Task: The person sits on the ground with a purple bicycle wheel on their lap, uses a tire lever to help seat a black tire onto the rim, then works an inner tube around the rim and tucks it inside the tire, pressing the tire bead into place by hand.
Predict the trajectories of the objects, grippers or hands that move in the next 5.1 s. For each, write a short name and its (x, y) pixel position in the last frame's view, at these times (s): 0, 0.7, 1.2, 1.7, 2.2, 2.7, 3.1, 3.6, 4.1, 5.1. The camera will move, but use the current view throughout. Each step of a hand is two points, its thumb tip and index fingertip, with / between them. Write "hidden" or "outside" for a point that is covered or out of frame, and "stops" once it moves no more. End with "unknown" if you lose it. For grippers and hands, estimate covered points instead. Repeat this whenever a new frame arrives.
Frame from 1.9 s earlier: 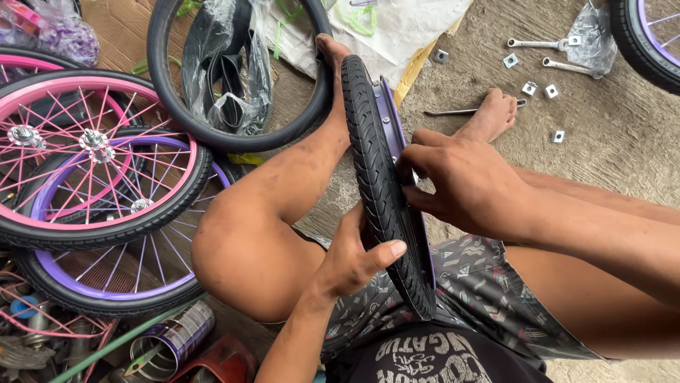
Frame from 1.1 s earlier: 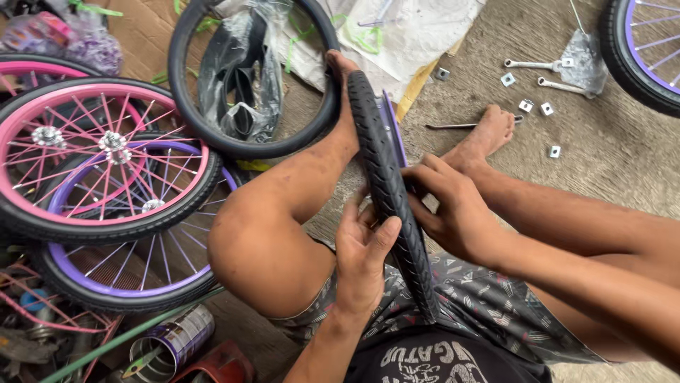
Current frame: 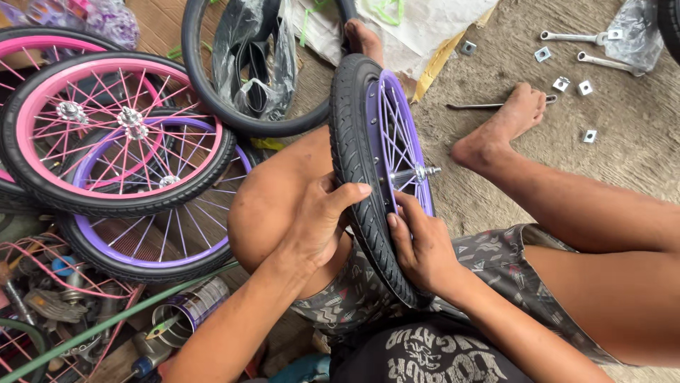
purple bicycle wheel with black tire: (382, 179) (379, 174) (387, 169) (423, 173) (468, 165) (467, 156) (476, 162) stops
left hand: (361, 188)/(371, 180) (368, 198)/(380, 176) (389, 208)/(393, 179) (446, 208)/(441, 176) (487, 186)/(509, 153) (498, 163)/(507, 127) (514, 199)/(515, 158) (512, 230)/(510, 208) (508, 243)/(510, 214) (492, 204)/(499, 185)
right hand: (391, 216)/(388, 192) (399, 220)/(400, 177) (411, 223)/(402, 183) (443, 230)/(440, 180) (495, 195)/(516, 169) (516, 178)/(525, 159) (530, 215)/(532, 185) (527, 252)/(527, 232) (546, 264)/(538, 253) (552, 234)/(580, 248)

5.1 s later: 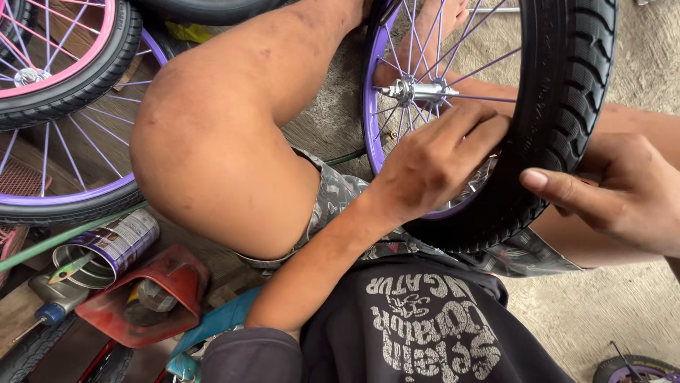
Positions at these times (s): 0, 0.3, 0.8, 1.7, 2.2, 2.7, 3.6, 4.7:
purple bicycle wheel with black tire: (467, 90) (470, 89) (496, 66) outside (537, 3) outside (534, 3) (527, 2)
black rubber inner tube: hidden hidden hidden outside (562, 39) (553, 21) (433, 161) (425, 161)
left hand: (486, 141)/(502, 119) (496, 133)/(511, 110) (501, 53)/(517, 37) outside (565, 79)/(571, 91) outside outside outside/(391, 23)
right hand: (532, 177)/(553, 192) (517, 161)/(530, 151) (599, 59)/(593, 49) outside outside outside outside outside

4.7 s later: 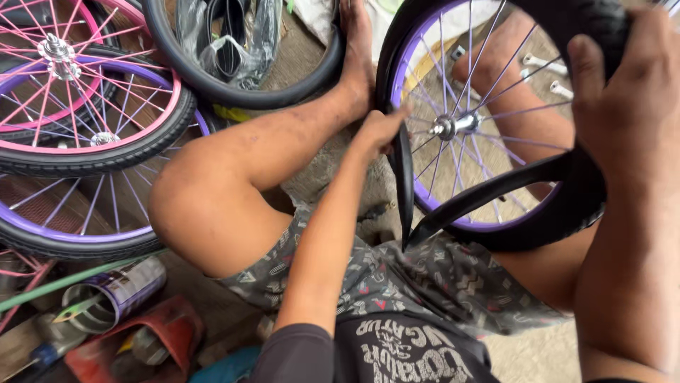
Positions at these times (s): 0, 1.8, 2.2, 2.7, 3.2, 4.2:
purple bicycle wheel with black tire: (489, 117) (486, 137) (484, 133) (490, 134) (490, 129) (479, 128)
black rubber inner tube: (420, 232) (427, 246) (431, 210) (447, 152) (473, 73) (532, 245)
left hand: (408, 102)/(391, 120) (323, 144)/(341, 134) (299, 123)/(317, 112) (318, 128)/(328, 115) (571, 265)/(580, 189) (437, 157)/(431, 146)
right hand: (591, 68)/(623, 45) (584, 119)/(586, 119) (568, 142)/(573, 150) (580, 106)/(574, 128) (604, 87)/(602, 133) (532, 171)/(564, 147)

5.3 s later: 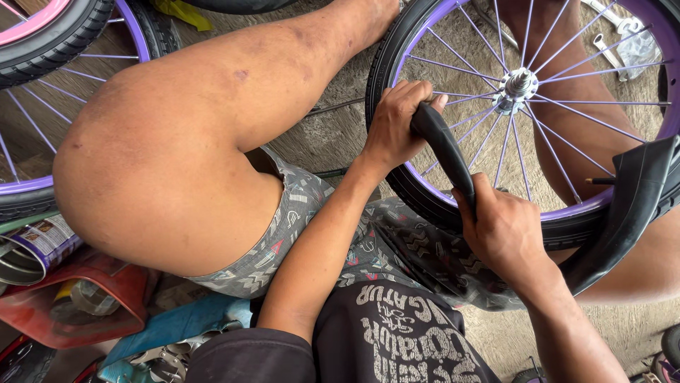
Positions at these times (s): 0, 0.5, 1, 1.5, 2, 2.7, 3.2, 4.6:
purple bicycle wheel with black tire: (521, 89) (523, 88) (521, 88) (520, 90) (524, 90) (523, 91) (537, 99) outside
black rubber inner tube: (552, 266) (557, 271) (562, 272) (564, 269) (573, 259) (573, 256) (577, 264) (465, 165)
left hand: (445, 100)/(423, 109) (440, 94)/(422, 109) (454, 103)/(426, 118) (448, 103)/(429, 121) (449, 144)/(434, 120) (444, 138)/(434, 123) (540, 174)/(539, 131) (558, 46)/outside
right hand: (457, 194)/(476, 196) (449, 195)/(468, 200) (458, 183)/(478, 161) (464, 172)/(478, 176) (488, 150)/(506, 162) (489, 150)/(508, 158) (668, 193)/outside outside

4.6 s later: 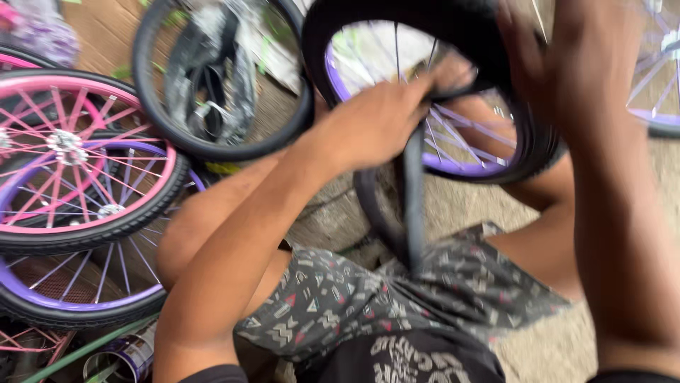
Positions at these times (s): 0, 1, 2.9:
purple bicycle wheel with black tire: (436, 80) (423, 101) (392, 61)
black rubber inner tube: (409, 202) (372, 200) (370, 27)
left hand: (421, 116)/(429, 86) (465, 153)/(444, 153) (366, 42)/(358, 24)
right hand: (522, 35)/(527, 27) (480, 42)/(484, 45) outside

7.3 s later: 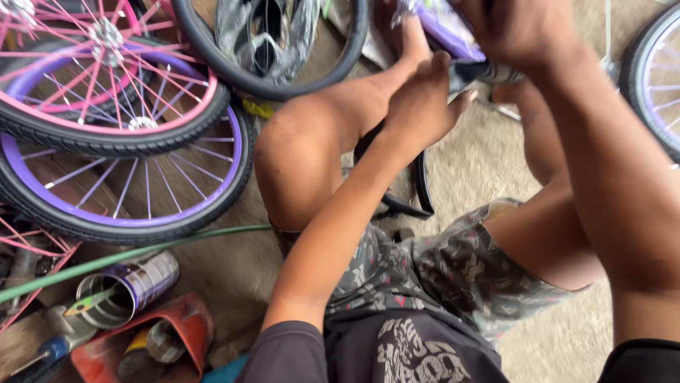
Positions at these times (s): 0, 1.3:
black rubber inner tube: (420, 176) (520, 173)
left hand: (467, 90)/(442, 62) (580, 122)/(565, 90)

